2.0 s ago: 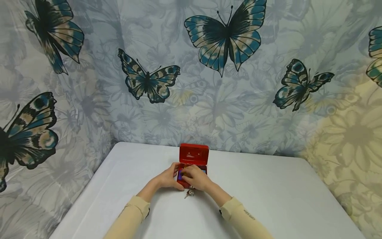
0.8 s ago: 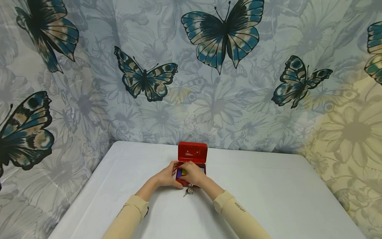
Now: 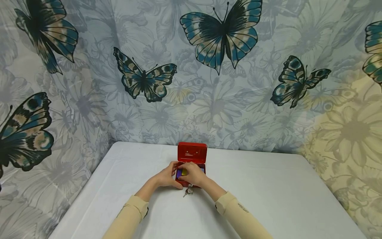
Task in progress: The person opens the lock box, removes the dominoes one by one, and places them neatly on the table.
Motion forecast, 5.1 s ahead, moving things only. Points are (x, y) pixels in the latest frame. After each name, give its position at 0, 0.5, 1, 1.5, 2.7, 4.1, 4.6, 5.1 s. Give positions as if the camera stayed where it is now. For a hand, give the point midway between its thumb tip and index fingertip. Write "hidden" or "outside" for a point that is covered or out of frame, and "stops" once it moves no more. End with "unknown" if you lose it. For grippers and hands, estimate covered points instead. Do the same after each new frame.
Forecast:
purple domino: (179, 173) (181, 172) (184, 170) (190, 168) (210, 171) (208, 177) stops
right hand: (184, 173) (186, 173) (189, 170) (194, 168) (215, 171) (214, 177) stops

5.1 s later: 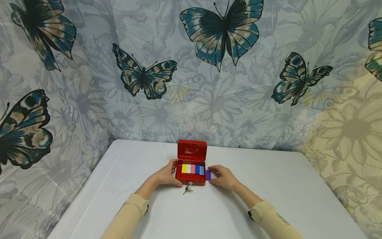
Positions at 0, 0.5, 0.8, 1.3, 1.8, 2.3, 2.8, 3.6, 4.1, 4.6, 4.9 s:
right hand: (214, 175) (214, 174) (214, 173) (216, 168) (210, 165) (204, 164) (198, 166) (190, 170) (189, 171) stops

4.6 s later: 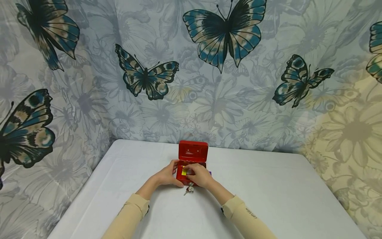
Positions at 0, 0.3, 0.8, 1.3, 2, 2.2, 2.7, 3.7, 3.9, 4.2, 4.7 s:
yellow domino: (184, 171) (184, 172) (184, 172) (184, 171) (186, 171) (186, 172) (190, 170) (205, 170) (208, 170) (213, 172) (217, 175)
right hand: (190, 174) (190, 174) (188, 172) (188, 172) (189, 172) (190, 171) (194, 170) (209, 169) (213, 169) (217, 171) (221, 174)

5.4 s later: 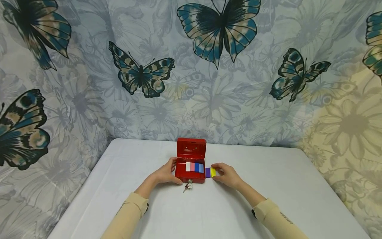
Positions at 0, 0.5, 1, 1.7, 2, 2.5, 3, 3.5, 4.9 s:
right hand: (217, 172) (218, 172) (217, 172) (217, 170) (217, 169) (216, 165) (209, 163) (200, 163) (191, 167)

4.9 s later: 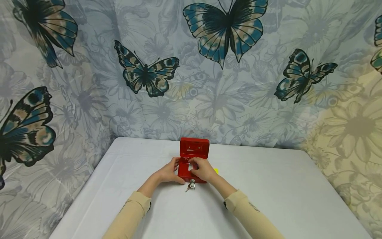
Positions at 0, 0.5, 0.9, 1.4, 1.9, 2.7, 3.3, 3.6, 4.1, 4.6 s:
white domino: (190, 167) (190, 167) (188, 169) (188, 169) (187, 169) (185, 169) (183, 171) (184, 171) (184, 170) (186, 169)
right hand: (194, 167) (193, 168) (191, 169) (193, 166) (192, 167) (191, 169) stops

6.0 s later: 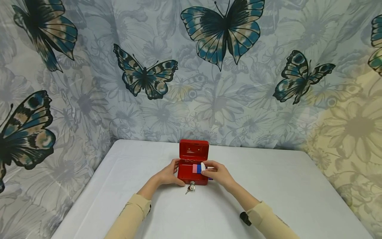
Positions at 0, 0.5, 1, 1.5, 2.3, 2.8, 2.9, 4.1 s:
white domino: (203, 167) (211, 169) (220, 172) (222, 174) stops
right hand: (207, 168) (216, 170) (224, 174) (226, 175) (227, 176) (227, 176) (227, 176) (230, 175)

